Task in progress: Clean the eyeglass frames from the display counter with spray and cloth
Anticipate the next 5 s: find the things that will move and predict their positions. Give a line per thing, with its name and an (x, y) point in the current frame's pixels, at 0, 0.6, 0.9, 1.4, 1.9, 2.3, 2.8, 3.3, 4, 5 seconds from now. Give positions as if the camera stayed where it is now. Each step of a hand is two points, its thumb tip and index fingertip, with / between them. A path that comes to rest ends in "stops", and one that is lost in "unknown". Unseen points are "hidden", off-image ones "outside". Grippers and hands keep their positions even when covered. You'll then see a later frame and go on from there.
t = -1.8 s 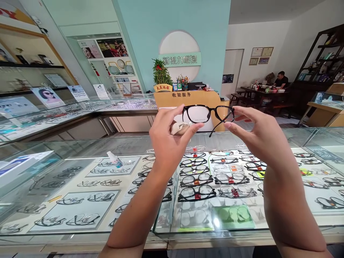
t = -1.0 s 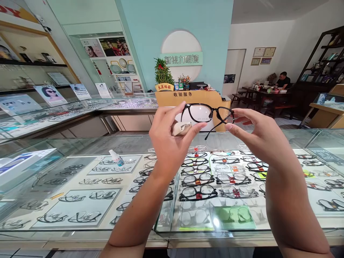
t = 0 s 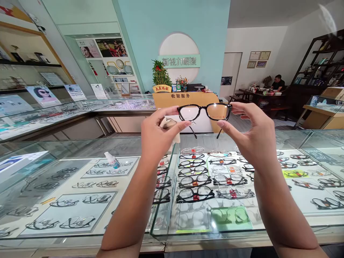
beige cleaning cloth: (170, 128) (170, 127) (171, 128) (173, 128) (175, 129) (177, 130) (180, 133) (172, 128) stops
left hand: (190, 122)/(180, 109) (190, 123)/(180, 111) (190, 124)/(181, 112) (195, 125)/(180, 112) (198, 125)/(181, 113) (201, 125)/(184, 115) (204, 128)/(187, 115) (192, 122)/(180, 109) (191, 123)/(181, 111) (190, 118)/(173, 99)
right hand: (220, 121)/(226, 106) (221, 121)/(226, 106) (221, 122)/(226, 105) (222, 123)/(224, 107) (223, 124)/(224, 108) (221, 124)/(223, 111) (221, 123)/(224, 111) (221, 122)/(226, 106) (222, 121)/(227, 106) (236, 110)/(229, 98)

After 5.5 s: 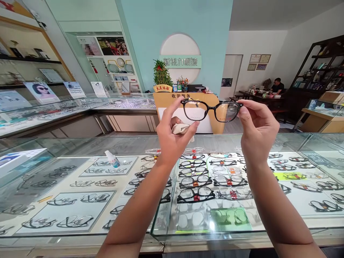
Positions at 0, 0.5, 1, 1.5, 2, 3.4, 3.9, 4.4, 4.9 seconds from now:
beige cleaning cloth: (181, 129) (183, 133) (185, 135) (181, 130) (181, 130) (180, 130) (181, 131) (182, 129) (187, 134)
left hand: (200, 123)/(182, 99) (205, 128)/(181, 104) (206, 129)/(185, 106) (200, 124)/(181, 102) (201, 123)/(181, 100) (200, 124)/(179, 102) (202, 124)/(180, 102) (200, 124)/(180, 99) (200, 122)/(188, 108)
right hand: (244, 110)/(239, 102) (240, 108)/(236, 101) (238, 107)/(235, 103) (236, 108)/(234, 104) (237, 108)/(235, 104) (238, 108)/(235, 103) (239, 108)/(235, 103) (237, 109)/(235, 106) (233, 110)/(232, 112)

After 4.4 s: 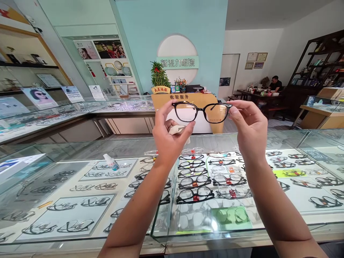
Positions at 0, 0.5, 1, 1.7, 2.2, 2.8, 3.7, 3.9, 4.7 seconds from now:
black eyeglasses with yellow tag: (201, 112) (203, 115) (207, 119) (209, 129) (207, 130) (206, 128) (206, 126) (204, 126) (203, 127)
beige cleaning cloth: (177, 130) (183, 135) (187, 139) (187, 135) (188, 142) (189, 145) (183, 132) (190, 137) (188, 144)
left hand: (195, 124)/(174, 101) (195, 123)/(183, 108) (200, 125)/(190, 114) (204, 135)/(194, 116) (204, 131)/(195, 114) (204, 130)/(198, 122) (197, 127)/(194, 129) (205, 130)/(204, 132) (205, 129)/(200, 134)
right hand: (230, 108)/(229, 105) (227, 109)/(226, 112) (230, 113)/(227, 113) (210, 128)/(210, 132) (209, 131)/(210, 134) (208, 128)/(209, 131) (207, 129)/(208, 131) (203, 130)/(204, 131) (222, 127)/(228, 129)

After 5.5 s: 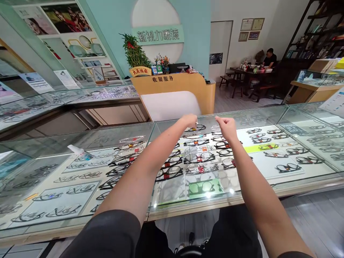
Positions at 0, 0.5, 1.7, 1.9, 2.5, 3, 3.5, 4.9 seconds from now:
black eyeglasses with red tag: hidden hidden (158, 139) (159, 142) (160, 139) (161, 139) (160, 136) (172, 132)
beige cleaning cloth: hidden hidden (118, 167) (129, 161) (140, 158) (141, 159) (140, 154) (138, 158)
left hand: (195, 129)/(195, 127) (190, 128)/(189, 123) (157, 140)/(156, 142) (159, 141)/(158, 143) (159, 143)/(158, 145) (161, 145)/(161, 142) (159, 141)/(163, 137) (160, 142)/(163, 138)
right hand: (216, 117)/(226, 127) (213, 119)/(223, 127) (175, 123)/(190, 135) (168, 136)/(184, 146) (159, 147)/(166, 148) (160, 146)/(167, 148) (170, 135)/(176, 137) (178, 141)/(180, 128)

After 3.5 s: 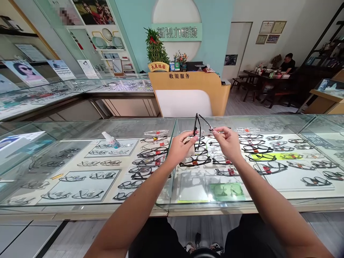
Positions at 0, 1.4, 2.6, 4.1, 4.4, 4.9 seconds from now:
black eyeglasses with red tag: (198, 131) (209, 128) (206, 133) (212, 130) (215, 128) (217, 127)
beige cleaning cloth: (190, 148) (189, 151) (190, 154) (80, 183) (87, 180) (87, 180)
small white spray bottle: (111, 140) (111, 140) (111, 140) (111, 140) (110, 141) (169, 126)
left hand: (198, 137)/(198, 133) (200, 138)/(200, 134) (204, 142)/(202, 137) (103, 152)/(95, 151) (118, 139)/(114, 140) (173, 131)/(175, 125)
right hand: (212, 131)/(213, 134) (214, 139)/(216, 125) (198, 148)/(197, 138) (206, 143)/(205, 133) (208, 141)/(207, 130) (211, 138)/(208, 129)

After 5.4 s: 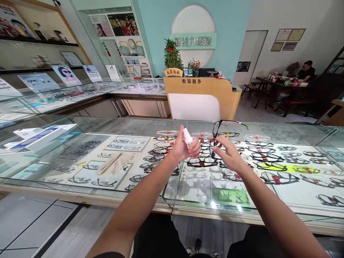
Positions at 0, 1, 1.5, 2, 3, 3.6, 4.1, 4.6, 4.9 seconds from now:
black eyeglasses with red tag: (216, 137) (211, 139) (215, 135) (225, 133) (224, 135) (224, 135) (225, 135) (225, 136) (226, 110)
beige cleaning cloth: (113, 164) (113, 164) (113, 164) (113, 164) (113, 164) (110, 171) (122, 158) (139, 139) (187, 107)
small white spray bottle: (188, 139) (196, 144) (194, 142) (152, 124) (88, 153) stops
left hand: (181, 123)/(188, 148) (198, 132)/(196, 154) (193, 132)/(194, 152) (159, 126)/(159, 124) (98, 156)/(85, 153) (120, 160)/(114, 159) unknown
right hand: (212, 146)/(208, 144) (213, 147)/(205, 144) (215, 141)/(206, 135) (226, 139)/(217, 132) (225, 138)/(217, 134) (226, 138)/(218, 134) (227, 139)/(218, 135) (227, 132)/(217, 139) (226, 102)/(214, 117)

